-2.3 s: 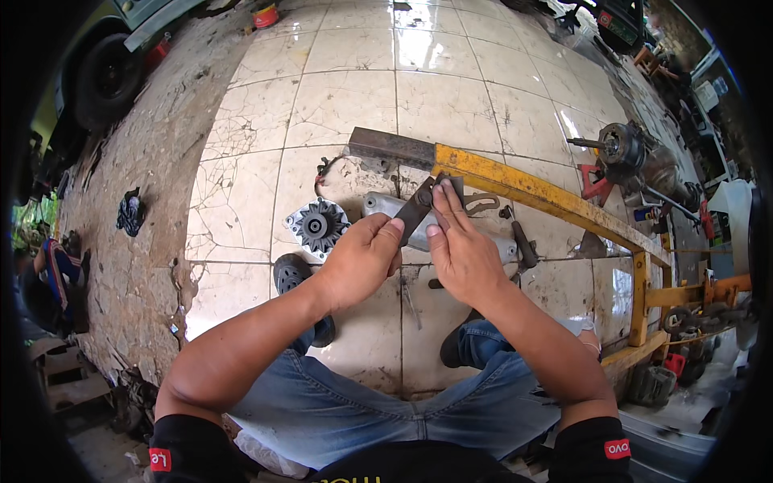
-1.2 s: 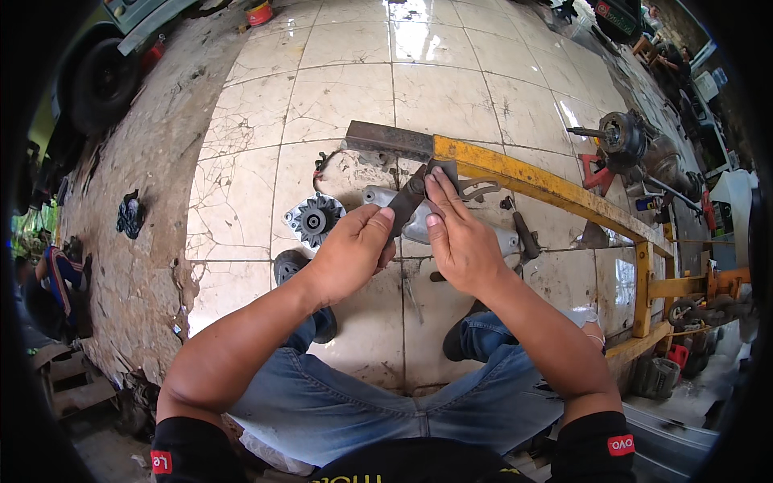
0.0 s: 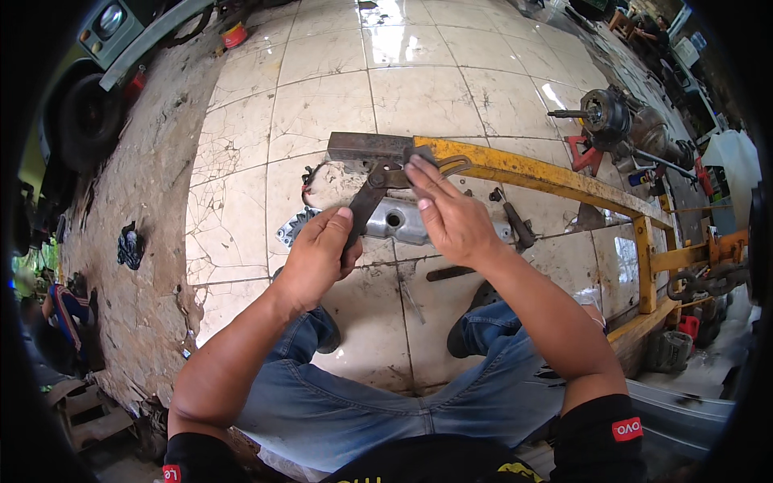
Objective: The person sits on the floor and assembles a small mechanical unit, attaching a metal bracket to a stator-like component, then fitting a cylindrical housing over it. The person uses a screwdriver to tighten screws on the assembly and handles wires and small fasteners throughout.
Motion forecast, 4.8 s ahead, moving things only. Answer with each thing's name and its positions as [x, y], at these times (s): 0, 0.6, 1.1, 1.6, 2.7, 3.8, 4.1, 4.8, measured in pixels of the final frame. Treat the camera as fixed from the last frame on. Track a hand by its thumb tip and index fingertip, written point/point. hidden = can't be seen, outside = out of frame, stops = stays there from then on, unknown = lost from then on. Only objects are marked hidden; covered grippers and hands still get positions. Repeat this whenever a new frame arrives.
dark piece of sandpaper: [419, 158] [459, 145] [431, 151] [417, 160] [407, 170] [404, 160] [411, 149] [480, 133]
left hand: [346, 203]/[359, 230] [344, 206]/[356, 232] [336, 207]/[347, 233] [344, 205]/[359, 228] [361, 210]/[369, 238] [346, 207]/[359, 232] stops
right hand: [424, 202]/[414, 172] [445, 186]/[440, 157] [441, 194]/[434, 164] [430, 203]/[427, 166] [424, 211]/[419, 177] [434, 195]/[427, 164] [439, 189]/[431, 158] [464, 164]/[459, 138]

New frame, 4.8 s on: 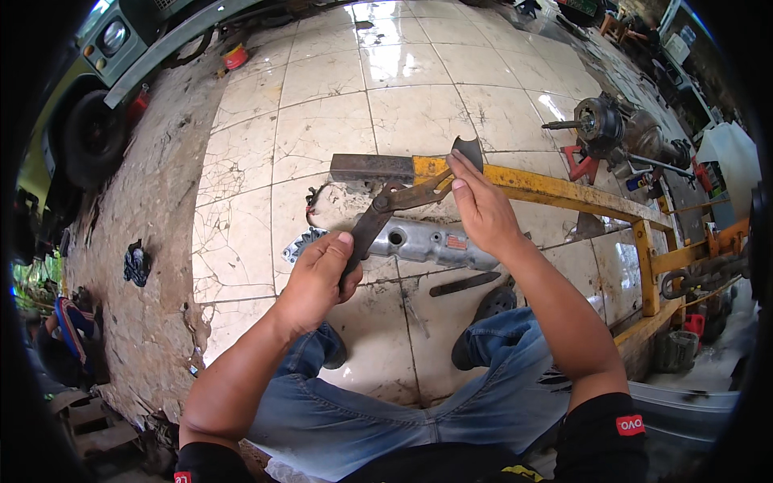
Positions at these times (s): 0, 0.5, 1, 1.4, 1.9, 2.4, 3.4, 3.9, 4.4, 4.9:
hinged metal bracket with slotted arm: [384, 203] [390, 202] [417, 220] [432, 266] [401, 270] [381, 251] [375, 250] stops
dark piece of sandpaper: [467, 152] [471, 145] [485, 125] [434, 155] [415, 184] [431, 189] [395, 205] [419, 186] [434, 177] [405, 197]
left hand: [345, 228]/[363, 254] [360, 240]/[368, 255] [388, 278]/[379, 251] [398, 290]/[398, 278] [368, 249]/[351, 259] [347, 228]/[331, 241] [336, 229]/[326, 244] stops
right hand: [453, 183]/[448, 159] [464, 175]/[457, 155] [481, 161]/[468, 139] [445, 193]/[429, 174] [433, 203]/[418, 194] [437, 221]/[430, 195] [424, 250]/[405, 210] [443, 244]/[417, 196] [448, 240]/[416, 192] [437, 246]/[403, 219]

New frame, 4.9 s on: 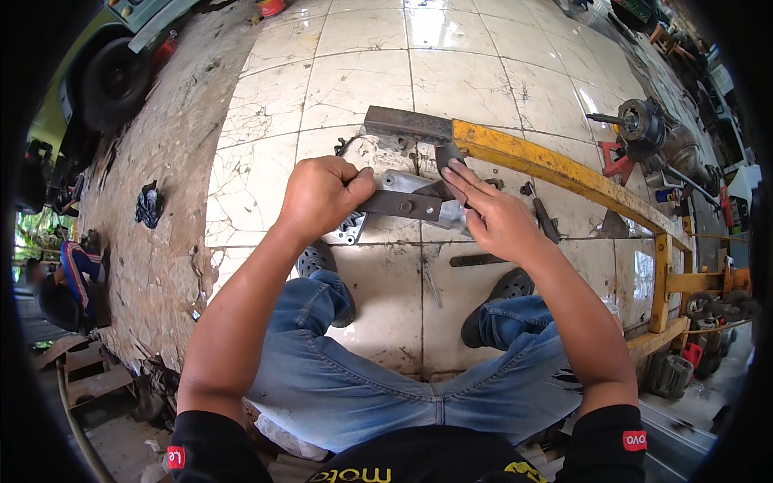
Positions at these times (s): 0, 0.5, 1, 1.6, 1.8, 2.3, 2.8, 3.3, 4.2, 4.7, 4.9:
hinged metal bracket with slotted arm: [408, 205] [420, 180] [436, 188] [440, 196] [442, 199] [445, 191] [444, 189] [443, 188] [435, 185] [443, 179] [436, 171]
dark piece of sandpaper: [448, 157] [444, 162] [456, 151] [457, 150] [454, 159] [465, 152] [465, 149] [467, 152] [458, 155] [490, 141] [476, 143]
left hand: [371, 176]/[353, 192] [390, 178]/[378, 201] [402, 184]/[392, 209] [407, 194]/[395, 216] [405, 193]/[392, 220] [407, 187]/[398, 216] [407, 188]/[398, 222] [403, 187]/[397, 220] [398, 185]/[395, 211] [400, 181]/[400, 205] [393, 172]/[394, 198]
right hand: [474, 213]/[444, 180] [461, 224]/[438, 183] [469, 219]/[450, 167] [473, 215]/[450, 169] [481, 210]/[456, 168] [469, 210]/[461, 165] [477, 212]/[455, 165] [476, 214]/[458, 167] [474, 212]/[453, 167] [489, 192]/[480, 150] [480, 189]/[473, 150]

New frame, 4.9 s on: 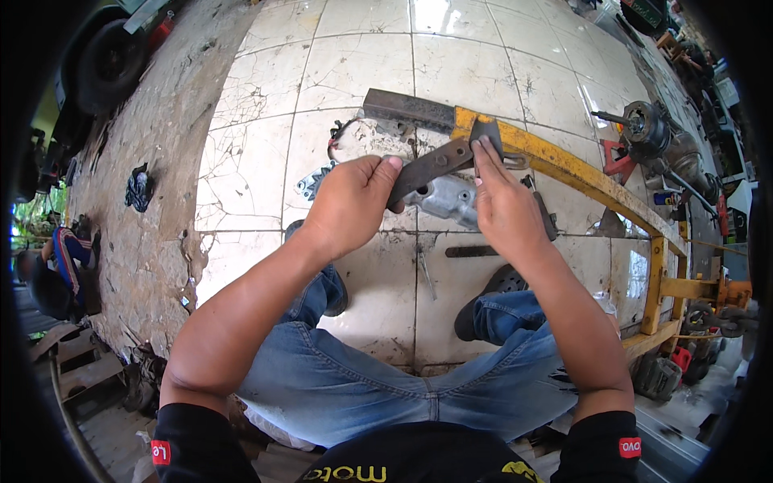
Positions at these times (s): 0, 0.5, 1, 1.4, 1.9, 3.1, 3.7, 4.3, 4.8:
hinged metal bracket with slotted arm: [443, 159] [421, 138] [420, 133] [441, 146] [495, 127] [449, 123] [441, 129] [439, 126] [440, 134]
dark piece of sandpaper: [486, 132] [475, 114] [497, 103] [480, 106] [530, 110] [498, 100] [504, 114] [490, 107] [511, 118]
left hand: [399, 158]/[397, 186] [372, 138]/[374, 163] [367, 135]/[371, 162] [390, 147]/[394, 182] [451, 124]/[457, 157] [401, 121]/[409, 152] [391, 123]/[399, 158] [388, 122]/[394, 158] [389, 133]/[392, 168]
right hand: [487, 180]/[482, 140] [471, 175]/[472, 125] [489, 163]/[488, 110] [478, 175]/[468, 121] [524, 163]/[525, 110] [497, 165]/[496, 113] [496, 168]/[499, 117] [482, 175]/[483, 120] [500, 172]/[500, 121]

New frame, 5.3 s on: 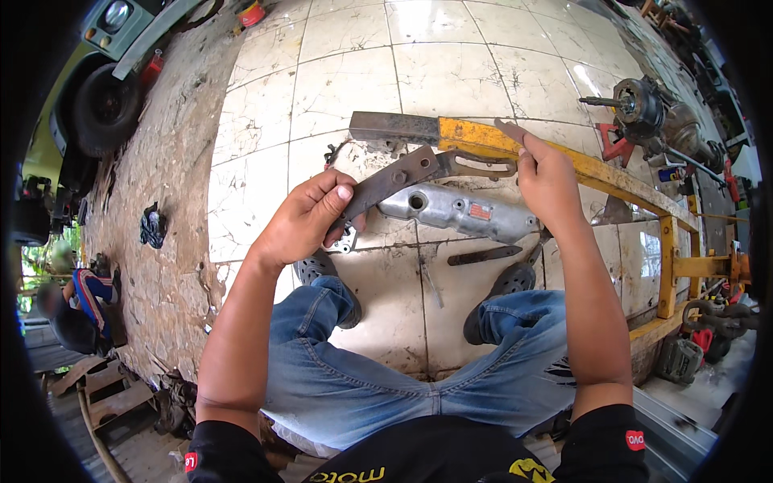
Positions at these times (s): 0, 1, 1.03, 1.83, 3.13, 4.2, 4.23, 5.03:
hinged metal bracket with slotted arm: [411, 173] [397, 154] [397, 154] [417, 144] [455, 198] [438, 199] stops
dark piece of sandpaper: [457, 151] [399, 208] [399, 209] [446, 194] hidden hidden hidden hidden
alternator with pulley and wire lead: [343, 237] [343, 237] [343, 237] [343, 237] [343, 237] [318, 212] [318, 212] [316, 205]
left hand: [351, 184]/[359, 200] [355, 154]/[384, 170] [357, 154]/[385, 170] [350, 153]/[387, 172] [295, 215]/[293, 218] [309, 209]/[322, 214] [309, 209]/[322, 213] [316, 221]/[331, 204]
right hand: [527, 156]/[511, 135] [434, 213]/[420, 214] [430, 216]/[418, 217] [490, 181]/[476, 183] [478, 232]/[477, 220] [367, 204]/[379, 196] [366, 205]/[378, 199] [389, 203]/[389, 202]

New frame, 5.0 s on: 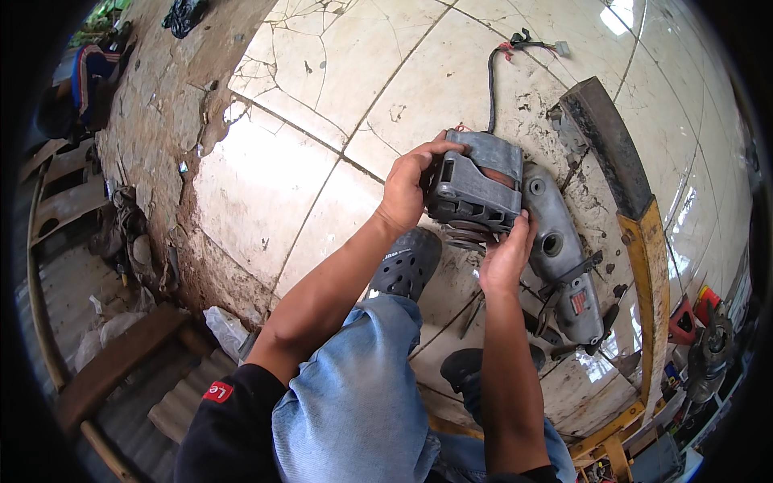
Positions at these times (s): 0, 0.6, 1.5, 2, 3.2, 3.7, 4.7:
hinged metal bracket with slotted arm: [572, 274] [572, 274] [572, 274] [572, 274] [492, 290] [492, 289] [497, 266]
alternator with pulley and wire lead: [476, 187] [478, 209] [485, 209] [491, 183] [463, 165] [447, 148] [454, 155]
left hand: [423, 158]/[461, 151] [441, 168]/[472, 173] [454, 248]/[480, 160] [475, 198]/[471, 125] [414, 114]/[431, 124] [394, 116]/[412, 120] [418, 118]/[430, 123]
right hand: [526, 214]/[521, 204] [516, 244]/[514, 229] [486, 243]/[503, 219] [508, 214]/[520, 195] [506, 283]/[509, 268] [493, 302]/[500, 288] [491, 282]/[506, 267]

